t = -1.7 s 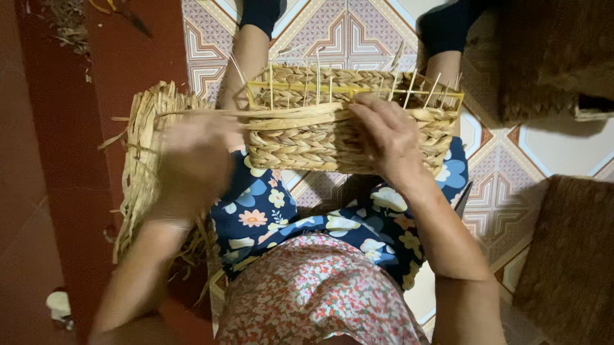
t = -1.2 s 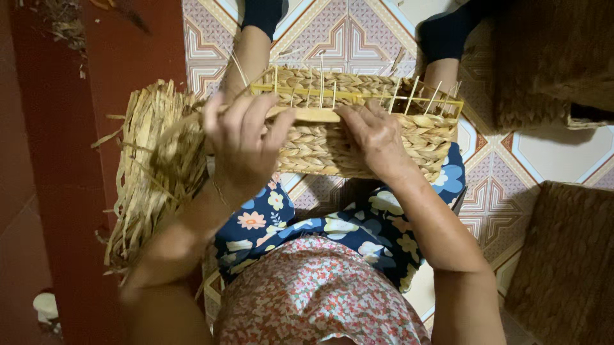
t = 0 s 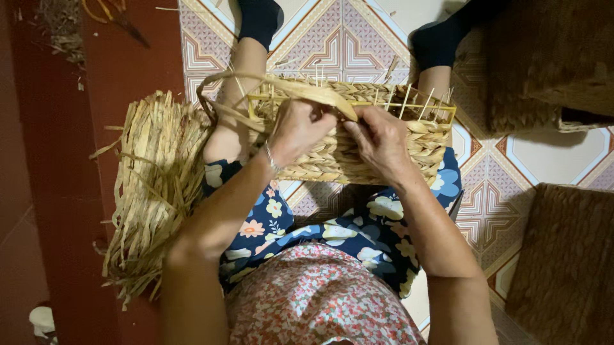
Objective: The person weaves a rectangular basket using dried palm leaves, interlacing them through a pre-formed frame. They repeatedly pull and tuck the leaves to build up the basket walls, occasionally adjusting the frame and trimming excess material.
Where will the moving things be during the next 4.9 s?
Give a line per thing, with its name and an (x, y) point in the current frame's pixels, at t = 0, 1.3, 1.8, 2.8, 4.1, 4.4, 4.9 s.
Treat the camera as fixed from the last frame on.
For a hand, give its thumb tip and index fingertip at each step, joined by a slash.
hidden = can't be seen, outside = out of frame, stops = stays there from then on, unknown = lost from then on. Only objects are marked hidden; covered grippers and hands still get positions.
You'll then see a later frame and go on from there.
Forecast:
dried palm leaf strand: (283, 85) (281, 127) (270, 124) (282, 154) (275, 123) (294, 146) (279, 158)
dried palm leaf strand: (235, 115) (301, 143) (290, 137) (271, 127) hidden hidden (278, 126)
left hand: (328, 117)/(331, 113) (285, 140)/(283, 137) (311, 122)/(309, 119) (237, 132)/(238, 128) (311, 122)/(308, 125) (302, 146)/(305, 144) (261, 125)/(255, 122)
right hand: (347, 120)/(349, 112) (331, 130)/(320, 110) (333, 125)/(336, 119) (321, 111)/(330, 101) (323, 119)/(320, 109) (315, 112)/(314, 106) (309, 115)/(314, 118)

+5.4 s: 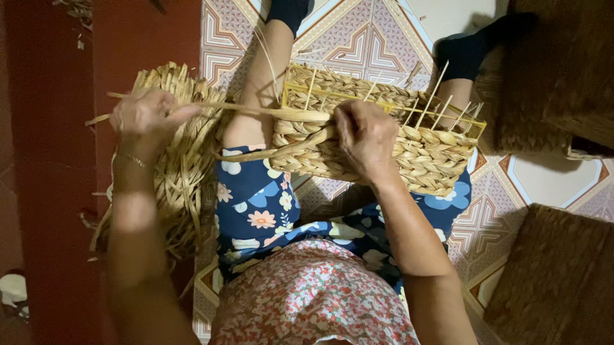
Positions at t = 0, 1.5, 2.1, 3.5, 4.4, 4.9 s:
dried palm leaf strand: (288, 149) (311, 135) (264, 142) (280, 139) (238, 124) (299, 154)
dried palm leaf strand: (264, 111) hidden (245, 103) (282, 104) (239, 108) (226, 119)
left hand: (205, 100)/(176, 102) (305, 124)/(308, 113) (194, 135)/(188, 114) (271, 100)/(263, 86) (167, 113)/(164, 123) (309, 130)/(303, 110)
right hand: (333, 108)/(339, 109) (324, 120)/(320, 114) (325, 102)/(331, 89) (314, 116)/(316, 117) (300, 128)/(297, 115) (308, 137)/(310, 128)

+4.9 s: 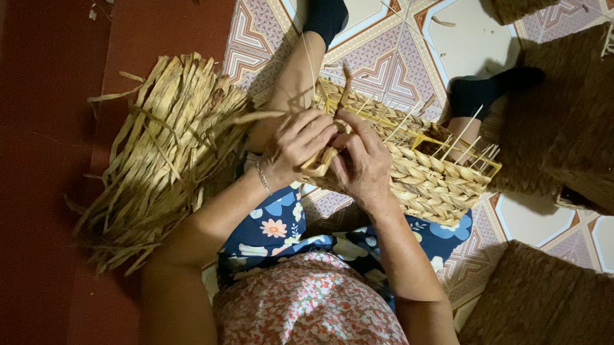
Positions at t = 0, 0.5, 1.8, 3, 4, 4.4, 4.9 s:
woven basket on yellow frame: (401, 153) (397, 153) (392, 152) (410, 142) (421, 186) (438, 197) (425, 192)
dried palm leaf strand: (321, 163) (311, 167) (260, 115) (419, 191) (419, 191) (449, 245) (414, 222)
dried palm leaf strand: (259, 116) (320, 133) hidden (475, 50) (484, 189) (441, 180) (455, 185)
left hand: (337, 142)/(336, 122) (320, 112)/(319, 121) (301, 144)/(300, 92) (326, 141)/(321, 88) (476, 192)/(495, 173) (466, 246)/(489, 247) (436, 173)/(441, 170)
right hand: (334, 148)/(341, 141) (327, 156)/(331, 141) (343, 126)/(335, 112) (526, 168)/(553, 174) (511, 213)/(514, 207) (496, 206)/(504, 204) (497, 198)/(503, 194)

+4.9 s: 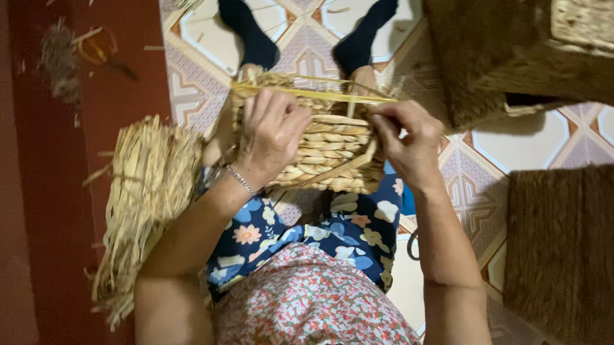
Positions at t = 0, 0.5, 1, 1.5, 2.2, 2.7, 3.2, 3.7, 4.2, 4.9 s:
dried palm leaf strand: (336, 171) (362, 168) (364, 166) (361, 168) (359, 169) (344, 172) (342, 170) (256, 163) (263, 164) (333, 136)
dried palm leaf strand: (331, 120) (261, 129) (264, 132) (265, 131) (262, 128) (262, 126) (360, 115) (337, 115) (315, 115) (315, 115)
long dried palm leaf strand: hidden hidden hidden (140, 135) (144, 119) (125, 37) (337, 132) (368, 140) (337, 137) (343, 129)
left hand: (309, 117)/(309, 113) (113, 143)/(118, 139) (149, 157)/(148, 163) (141, 149)/(139, 146) (141, 130)/(139, 131) (114, 57)/(97, 31) (337, 133)/(337, 116) (371, 130)/(373, 125) (330, 184)/(358, 175) (329, 102)/(326, 76)
right hand: (375, 114)/(376, 109) (398, 117)/(395, 112) (404, 119)/(399, 115) (402, 117)/(398, 115) (393, 115)/(391, 114) (379, 121)/(377, 115) (384, 136)/(385, 129) (377, 139)/(388, 136) (384, 117)/(400, 99) (366, 145)/(375, 135)

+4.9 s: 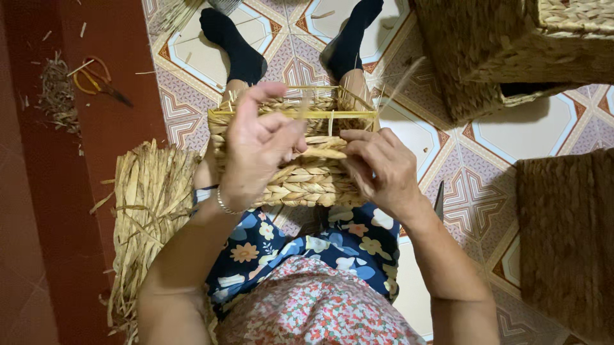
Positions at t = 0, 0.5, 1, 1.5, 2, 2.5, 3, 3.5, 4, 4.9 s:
dried palm leaf strand: (312, 151) (332, 173) (334, 170) (315, 158) (313, 158) (313, 141) (320, 150) (358, 137) (354, 143) (351, 145)
long dried palm leaf strand: (324, 142) (296, 169) (269, 197) (274, 191) (272, 193) (272, 188) (288, 173) (306, 156) (326, 137) (249, 164)
left hand: (297, 123)/(291, 99) (335, 145)/(339, 144) (338, 140)/(359, 136) (279, 109)/(270, 88) (306, 131)/(301, 129) (282, 138)/(273, 137) (288, 174)/(276, 192) (344, 191)/(333, 145) (315, 132)/(309, 131) (318, 133)/(335, 128)
right hand: (344, 159)/(350, 149) (345, 167)/(351, 156) (340, 177)/(353, 170) (349, 153)/(349, 138) (348, 159)/(345, 141) (398, 158)/(395, 149) (378, 172)/(368, 166) (387, 144)/(384, 141) (375, 148)/(382, 156) (374, 155)/(384, 161)

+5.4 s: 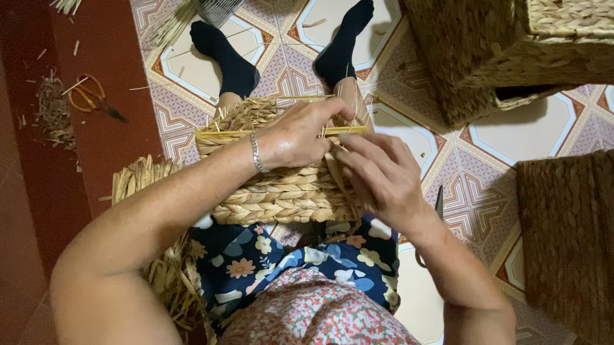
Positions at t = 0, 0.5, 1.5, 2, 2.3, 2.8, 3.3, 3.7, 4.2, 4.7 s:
woven basket on yellow frame: (283, 163) (281, 160) (275, 161) (269, 165) (269, 168) (266, 164) (266, 162) (267, 164) (266, 163) (268, 158)
dried palm leaf strand: (338, 177) (335, 183) (335, 183) (335, 183) (335, 183) (335, 183) (342, 198) (322, 219) (305, 204) (292, 176)
long dried palm leaf strand: hidden hidden hidden (296, 146) (286, 153) (263, 161) (239, 170) (262, 154) (333, 175) (372, 205)
left hand: (331, 143)/(349, 118) (328, 146)/(346, 103) (313, 140)/(334, 90) (280, 142)/(280, 124) (281, 145)/(284, 137) (287, 134)/(297, 113) (307, 192)/(320, 173) (300, 192)/(309, 178) (291, 170)/(296, 166) (294, 148)/(295, 139)
right hand: (347, 168)/(348, 153) (341, 144)/(347, 133) (341, 151)/(334, 137) (338, 164)/(337, 159) (333, 151)/(311, 142) (341, 161)/(336, 150) (336, 153)/(324, 135) (312, 165)/(295, 151) (371, 198)/(376, 192) (435, 303)/(430, 273)

